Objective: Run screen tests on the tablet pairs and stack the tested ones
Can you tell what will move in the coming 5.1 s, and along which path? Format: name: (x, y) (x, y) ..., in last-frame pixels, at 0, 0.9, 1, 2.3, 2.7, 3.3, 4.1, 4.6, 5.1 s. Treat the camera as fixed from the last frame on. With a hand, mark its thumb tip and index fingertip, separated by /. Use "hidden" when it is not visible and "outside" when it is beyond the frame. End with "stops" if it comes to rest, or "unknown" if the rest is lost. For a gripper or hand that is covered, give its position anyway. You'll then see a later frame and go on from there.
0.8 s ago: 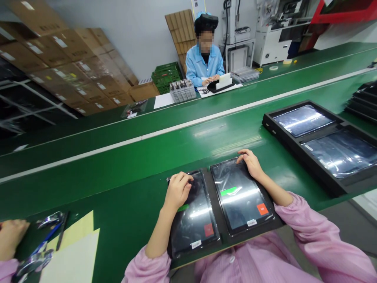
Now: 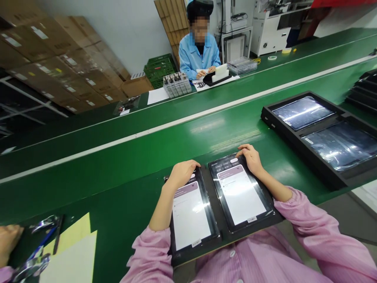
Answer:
left hand: (195, 162)/(200, 168) (203, 171)/(206, 165) (203, 171)/(207, 166) (195, 178)/(198, 162) (196, 188)/(198, 165) (195, 199)/(200, 167) (196, 191)/(204, 182) (197, 190)/(204, 178) (196, 191)/(204, 178)
right hand: (243, 148)/(236, 158) (240, 151)/(238, 155) (243, 148)/(238, 152) (238, 167)/(232, 148) (249, 166)/(245, 156) (248, 178)/(246, 161) (251, 173)/(248, 167) (252, 172)/(246, 163) (252, 172)/(246, 163)

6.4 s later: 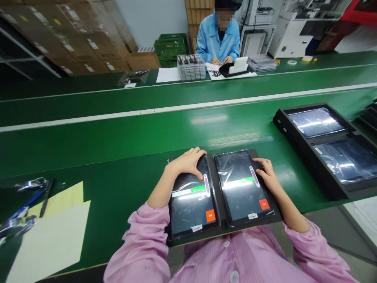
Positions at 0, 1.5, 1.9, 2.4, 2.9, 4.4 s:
left hand: (203, 179)/(207, 156) (196, 157)/(197, 155) (159, 179)/(166, 168) (169, 213)/(158, 188) (175, 192)/(173, 174) (226, 218)/(232, 205)
right hand: (257, 170)/(252, 161) (260, 147)/(251, 147) (275, 171)/(266, 165) (272, 171)/(263, 163) (232, 219)/(229, 213) (250, 158)/(249, 153)

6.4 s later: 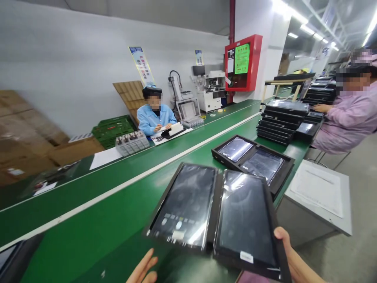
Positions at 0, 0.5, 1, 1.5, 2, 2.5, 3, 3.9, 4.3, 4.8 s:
black foam tray with two tablets: (217, 214) (256, 147) (250, 152) stops
black foam tray with two tablets: (13, 262) (13, 262) (13, 262) (13, 262) (13, 262) outside outside (172, 271) (177, 273) (177, 273)
right hand: (269, 235)/(256, 238) (282, 167)/(272, 161) (274, 166)/(275, 166) (267, 174)/(281, 160) (192, 232)/(182, 218) (192, 226)/(187, 213) (190, 225)/(185, 211) (227, 214)/(222, 212) (200, 282)/(190, 267) (213, 256)/(206, 240)

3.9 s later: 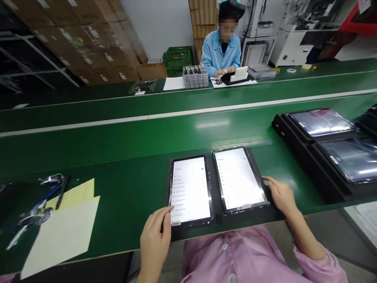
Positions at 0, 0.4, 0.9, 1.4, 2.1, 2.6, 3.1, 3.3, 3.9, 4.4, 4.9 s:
left hand: (170, 215)/(175, 210) (180, 210)/(180, 196) (173, 214)/(174, 193) (178, 218)/(177, 196) (170, 218)/(173, 190) (166, 206)/(167, 177) (209, 179)/(210, 160) (203, 178)/(206, 164) (197, 166)/(199, 164) (206, 150)/(209, 158) (208, 152)/(205, 157)
right hand: (268, 180)/(260, 176) (229, 205)/(224, 192) (247, 199)/(241, 185) (240, 200)/(236, 183) (236, 191)/(234, 178) (251, 175)/(253, 160) (245, 151)/(237, 150) (245, 152)/(237, 155) (247, 151)/(238, 155) (249, 150)/(240, 154) (250, 148)/(240, 150)

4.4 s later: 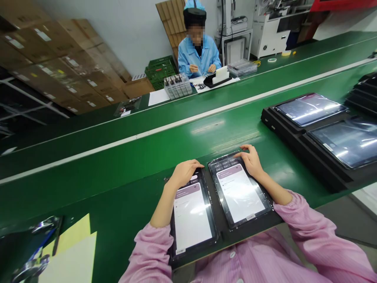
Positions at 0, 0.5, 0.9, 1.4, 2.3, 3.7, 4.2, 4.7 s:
left hand: (196, 162)/(203, 168) (199, 163)/(199, 168) (200, 166)/(203, 161) (205, 171)/(210, 164) (195, 174)/(200, 162) (200, 189)/(203, 166) (200, 189)/(207, 181) (201, 188)/(206, 178)
right hand: (241, 152)/(233, 157) (242, 151)/(234, 153) (239, 152)/(234, 153) (248, 144)/(235, 150) (242, 152)/(238, 149) (249, 176)/(251, 157) (251, 171)/(250, 166) (252, 171)/(248, 163)

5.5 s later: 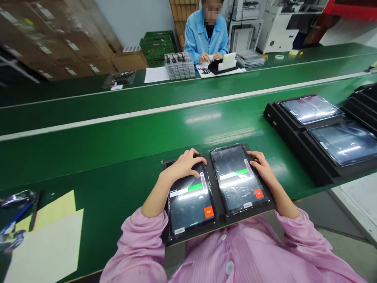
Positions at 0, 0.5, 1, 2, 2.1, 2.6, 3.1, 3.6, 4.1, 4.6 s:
left hand: (198, 174)/(204, 164) (177, 170)/(181, 156) (169, 171)/(175, 161) (154, 216)/(158, 195) (153, 217)/(156, 195) (155, 213)/(155, 193) (164, 217)/(155, 205) (170, 210)/(153, 201) (195, 172)/(198, 162) (208, 164)/(204, 158)
right hand: (250, 162)/(246, 154) (251, 162)/(246, 154) (251, 162)/(247, 154) (267, 174)/(261, 161) (269, 173)/(261, 160) (262, 173)/(256, 160) (268, 170)/(269, 166) (272, 178)/(268, 174) (233, 203)/(228, 190) (246, 147)/(242, 145)

